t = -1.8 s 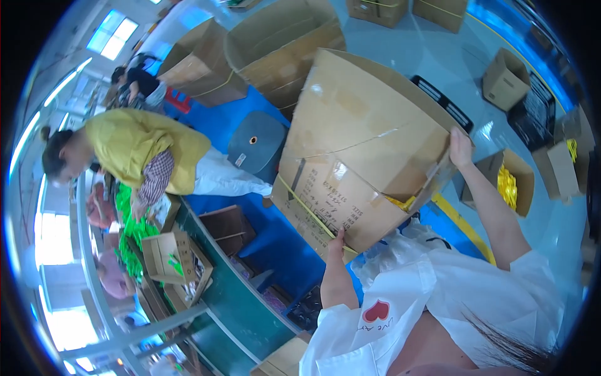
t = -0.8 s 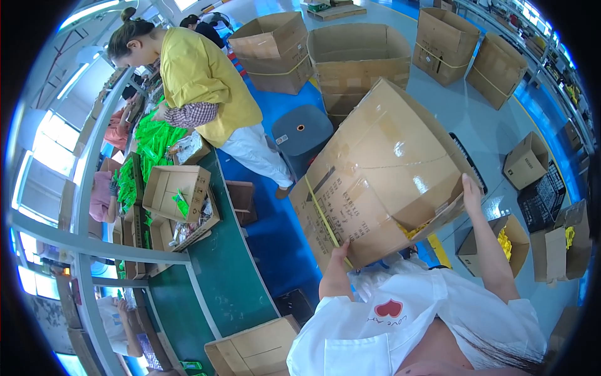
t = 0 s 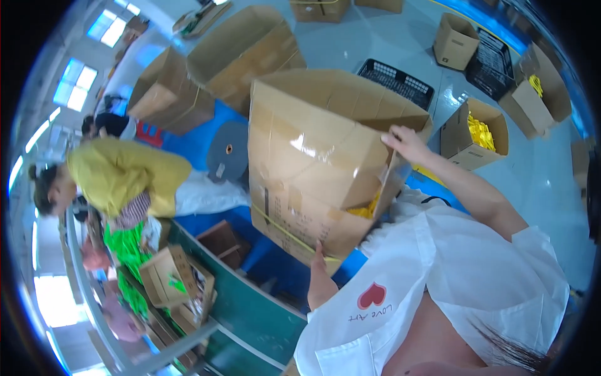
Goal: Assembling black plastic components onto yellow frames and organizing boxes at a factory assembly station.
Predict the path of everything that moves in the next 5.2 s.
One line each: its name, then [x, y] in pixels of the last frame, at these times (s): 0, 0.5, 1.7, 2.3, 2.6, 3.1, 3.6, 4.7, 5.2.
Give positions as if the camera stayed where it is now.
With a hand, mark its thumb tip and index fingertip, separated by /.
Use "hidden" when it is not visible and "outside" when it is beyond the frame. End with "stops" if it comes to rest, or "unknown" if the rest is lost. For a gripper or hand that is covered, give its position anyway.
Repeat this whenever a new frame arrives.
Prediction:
large cardboard box of yellow parts: [324, 164] [338, 161] [334, 163] [333, 170] [353, 139] [350, 141] [354, 145] [361, 129] [391, 97]
left hand: [316, 239]/[323, 243] [328, 234]/[333, 242] [343, 229]/[333, 240] [337, 190]/[325, 198] [340, 189]/[317, 197] [329, 221]/[307, 218] [346, 173]/[331, 177] [324, 217]/[320, 229] [330, 167]/[327, 175]
right hand: [383, 138]/[393, 140] [410, 114]/[414, 121] [414, 111]/[418, 116] [406, 164]/[403, 153] [412, 199]/[401, 202] [400, 131]/[398, 129] [420, 112]/[419, 101] [415, 81]/[422, 93] [431, 64]/[435, 75]

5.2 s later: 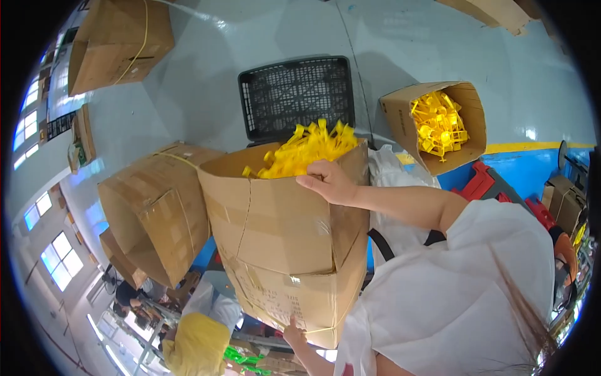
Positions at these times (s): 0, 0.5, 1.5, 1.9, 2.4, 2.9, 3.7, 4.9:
large cardboard box of yellow parts: [286, 235] [287, 232] [281, 219] [279, 213] [278, 221] [277, 234] [284, 246] [295, 287]
left hand: [290, 314]/[293, 325] [283, 314]/[286, 325] [295, 298]/[296, 304] [281, 312]/[286, 317] [278, 313]/[283, 315] [280, 320]/[283, 326] [292, 317]/[297, 323] [295, 343]/[302, 348]
right hand: [298, 181]/[318, 184] [261, 180]/[282, 183] [276, 157]/[297, 159] [228, 158]/[249, 164] [217, 193]/[246, 189] [213, 219]/[244, 211] [254, 223]/[277, 221] [261, 282]/[273, 281]

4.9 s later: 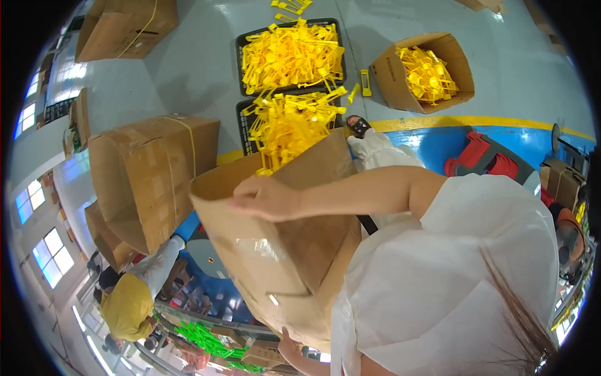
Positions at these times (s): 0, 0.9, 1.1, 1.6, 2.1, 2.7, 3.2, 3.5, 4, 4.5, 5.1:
large cardboard box of yellow parts: [282, 240] [293, 260] [295, 270] [291, 243] [277, 228] [284, 214] [286, 205] [289, 233] [306, 250] [314, 242] [327, 247]
long curved yellow plastic strip: hidden hidden hidden hidden hidden [244, 131] [255, 123] [240, 128] [253, 135] [406, 72] [426, 78]
left hand: [283, 328]/[292, 335] [302, 321]/[309, 329] [289, 341]/[298, 348] [294, 305]/[299, 306] [307, 234]/[282, 249] [324, 227]/[296, 241] [331, 213]/[302, 228] [335, 187]/[308, 203] [332, 188]/[309, 204] [358, 261]/[352, 262] [360, 263]/[355, 262]
right hand: [237, 199]/[253, 204] [278, 230]/[290, 230] [253, 276]/[273, 268] [298, 255]/[307, 251] [338, 236]/[343, 229] [258, 133]/[254, 126] [263, 119]/[264, 120] [257, 108]/[259, 112] [256, 95]/[261, 100] [392, 63]/[387, 63] [414, 94]/[415, 92]

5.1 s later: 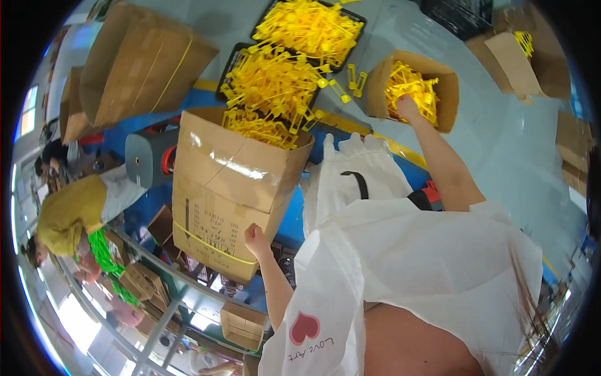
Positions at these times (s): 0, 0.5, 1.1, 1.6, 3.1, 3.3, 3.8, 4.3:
large cardboard box of yellow parts: [235, 193] [228, 187] [215, 194] [217, 193] [228, 110] stops
long curved yellow plastic strip: hidden hidden hidden hidden hidden hidden [266, 131] [283, 127]
left hand: [257, 226]/[253, 223] [231, 231]/[227, 249] [202, 261]/[206, 262] [206, 267]/[211, 266] [226, 143]/[205, 136] [229, 142]/[211, 140] [229, 138]/[210, 136] [226, 141]/[209, 135]
right hand: [392, 104]/[396, 104] [285, 142]/[294, 137] [205, 223]/[216, 217] [196, 216]/[206, 208] [283, 91]/[273, 80] [270, 99]/[261, 90] [280, 139]/[282, 133] [294, 109]/[299, 113]

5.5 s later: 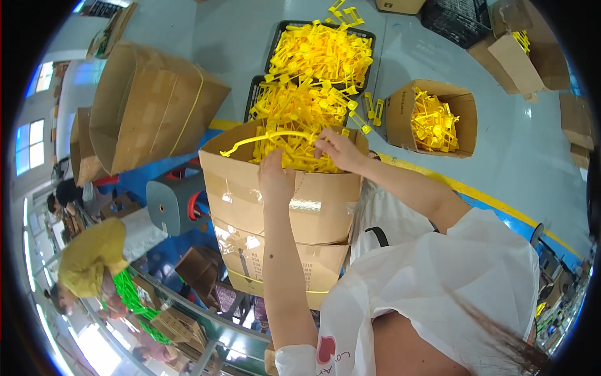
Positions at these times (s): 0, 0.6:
large cardboard box of yellow parts: [282, 216] [293, 197]
long curved yellow plastic strip: [272, 136] [326, 89]
left hand: [281, 170]/[273, 156] [323, 143]/[323, 133]
right hand: [315, 145]/[317, 147] [347, 119]/[353, 118]

